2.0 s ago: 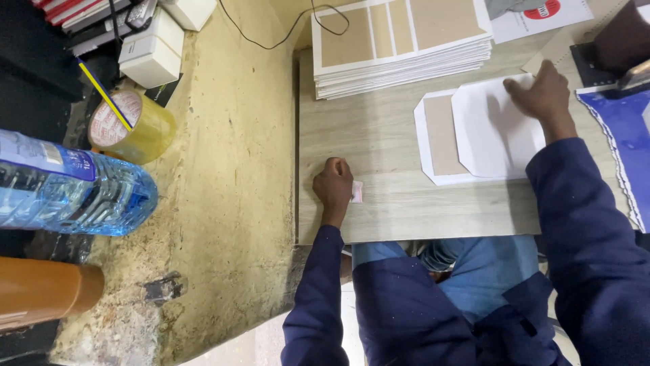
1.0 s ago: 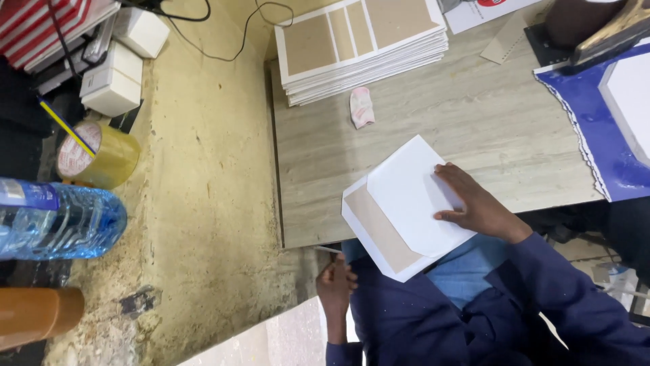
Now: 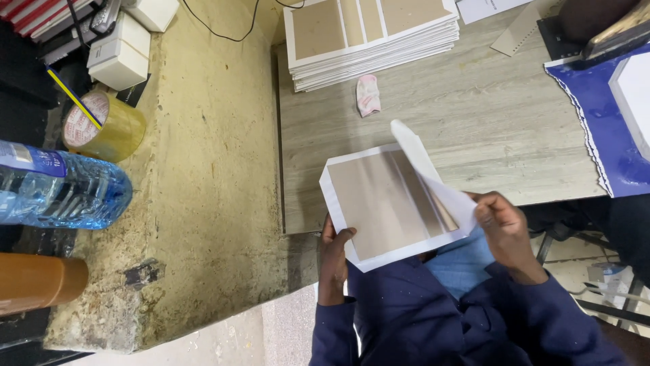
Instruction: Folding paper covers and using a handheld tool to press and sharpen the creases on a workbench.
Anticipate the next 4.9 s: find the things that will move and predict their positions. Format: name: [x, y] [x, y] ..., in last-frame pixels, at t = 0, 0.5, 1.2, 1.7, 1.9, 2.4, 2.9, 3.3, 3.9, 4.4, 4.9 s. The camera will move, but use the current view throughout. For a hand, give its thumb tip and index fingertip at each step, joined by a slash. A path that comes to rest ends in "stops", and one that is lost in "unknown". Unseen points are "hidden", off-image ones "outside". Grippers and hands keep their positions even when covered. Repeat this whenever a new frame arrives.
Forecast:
white paper cover with cardboard panels: [398, 201] [418, 193] [405, 178] [395, 167] stops
left hand: [355, 228]/[343, 205] [320, 200]/[322, 185] [321, 160]/[320, 156] [325, 148]/[321, 143] [357, 136]/[346, 133] [365, 138]/[364, 141] [369, 152]/[370, 132] [370, 152]/[373, 141] [354, 152]/[350, 140] [358, 155]/[357, 136] [359, 158]/[365, 150]
right hand: [479, 207]/[476, 212] [535, 148]/[507, 157] [458, 126]/[455, 116] [420, 123]/[412, 111] [383, 140]/[385, 119] [382, 146]/[386, 136] [380, 146]/[386, 143] [378, 145]/[399, 124] [393, 140]/[398, 126] [396, 141]/[414, 131] [415, 129]/[437, 109]

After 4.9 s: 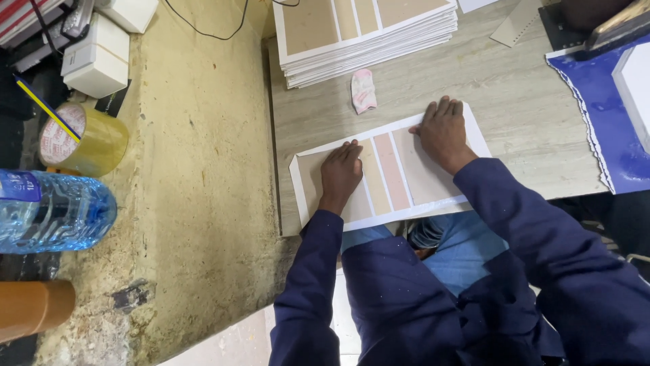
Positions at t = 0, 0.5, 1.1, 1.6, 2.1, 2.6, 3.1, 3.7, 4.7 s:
white paper cover with cardboard panels: [391, 171] [391, 172] [393, 170] [394, 170] [392, 171] [392, 168] [394, 166] [390, 172] [390, 210]
small pink and white cloth pad: [363, 90] [363, 90] [363, 90] [434, 94] [378, 111] [342, 127] [306, 129] [437, 93] [450, 58]
left hand: [354, 157]/[361, 149] [350, 154]/[352, 148] [327, 158]/[325, 152] [323, 158]/[323, 154] [329, 159]/[320, 143] [329, 159]/[325, 149] [336, 164]/[336, 169] [350, 184]/[342, 197] [337, 216]/[327, 209]
right hand: [411, 126]/[434, 105] [412, 129]/[432, 123] [405, 123]/[385, 105] [429, 120]/[433, 114] [366, 136]/[370, 131] [342, 149]/[341, 146] [303, 155]/[304, 151] [437, 107]/[439, 99] [341, 190]/[299, 144]

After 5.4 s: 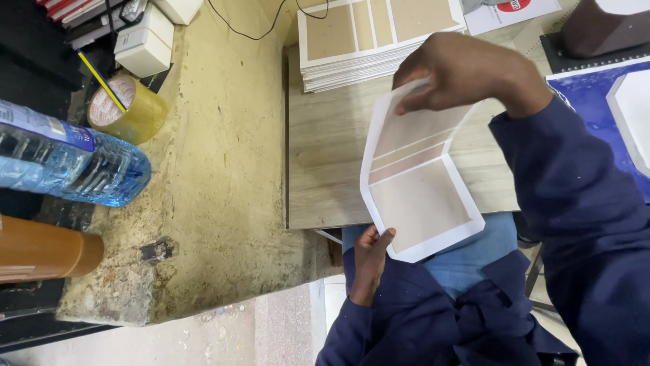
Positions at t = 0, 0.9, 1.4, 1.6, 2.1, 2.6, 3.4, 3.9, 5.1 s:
white paper cover with cardboard panels: [414, 168] [402, 164] stops
small pink and white cloth pad: [457, 71] [457, 71] [457, 71] [457, 71] [457, 71] [457, 71] [457, 71] [457, 71] [402, 95]
left hand: [393, 230]/[394, 223] [328, 147]/[325, 142] [381, 136]/[378, 131] [379, 139]/[381, 140] [384, 148]/[378, 130] [380, 148]/[381, 138] [363, 146]/[364, 142] [354, 151]/[347, 142] [349, 156]/[341, 144]
right hand: [398, 111]/[399, 92] [454, 122]/[453, 114] [389, 148]/[395, 124] [390, 146]/[395, 131] [389, 145]/[394, 145] [388, 146]/[402, 130] [394, 140]/[418, 121] [405, 143]/[416, 132] [393, 114]/[392, 105]

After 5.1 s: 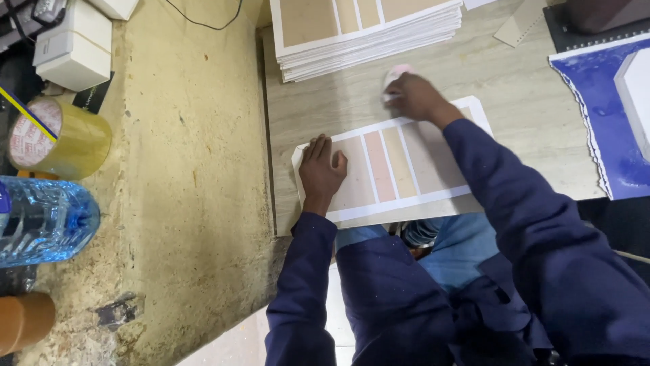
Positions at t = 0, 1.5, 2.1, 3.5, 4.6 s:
white paper cover with cardboard panels: [396, 163] [403, 160] [402, 161] [395, 210] [394, 206]
small pink and white cloth pad: [395, 81] [330, 107] [367, 82] [397, 72] [397, 72]
left hand: [339, 153]/[330, 140] [338, 155]/[334, 146] [348, 186]/[344, 208] [309, 165]/[309, 155] [322, 140]/[324, 135]
right hand: [385, 103]/[383, 92] [326, 129]/[326, 123] [360, 100]/[360, 95] [395, 111]/[386, 112] [417, 105]/[418, 117]

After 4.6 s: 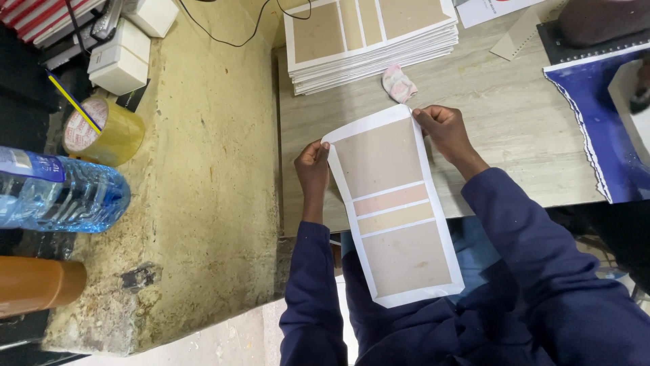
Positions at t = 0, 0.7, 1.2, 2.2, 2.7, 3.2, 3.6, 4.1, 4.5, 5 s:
small pink and white cloth pad: [399, 84] [399, 84] [399, 84] [399, 84] [399, 84] [399, 84] [399, 84] [399, 84] [399, 84] [352, 121]
left hand: [327, 144]/[328, 140] [324, 149]/[328, 148] [326, 147]/[333, 154] [340, 147]/[338, 144] [348, 156]/[347, 147] [351, 156]/[348, 152] [352, 157]/[352, 139] [352, 157]/[353, 144] [355, 158]/[356, 142] [353, 156]/[357, 147]
right hand: [415, 112]/[416, 123] [414, 112]/[419, 126] [412, 117]/[407, 127] [342, 163]/[347, 137] [353, 158]/[352, 154] [354, 156]/[374, 130] [365, 153]/[375, 135] [369, 156]/[386, 136] [382, 138]/[392, 137] [356, 141]/[351, 136]

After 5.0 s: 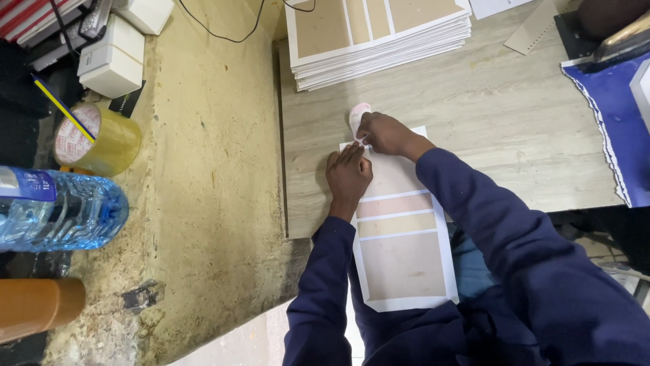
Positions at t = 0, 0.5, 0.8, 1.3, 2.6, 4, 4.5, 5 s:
white paper cover with cardboard panels: [396, 216] [396, 215] [394, 215] [393, 230] [413, 208] [415, 209] stops
small pink and white cloth pad: [360, 120] [435, 93] [447, 72] stops
left hand: [360, 157]/[365, 148] [347, 157]/[354, 151] [333, 153]/[340, 147] [323, 154]/[330, 146] [340, 138]/[338, 133] [343, 149]/[349, 147] [356, 147]/[362, 143] [362, 140]/[363, 136]
right hand: [363, 141]/[358, 136] [452, 114]/[444, 111] [362, 264]/[345, 274] [398, 237]/[393, 237] [446, 107]/[441, 104] [452, 109]/[443, 113] [454, 115]/[439, 121] [380, 152]/[382, 129]

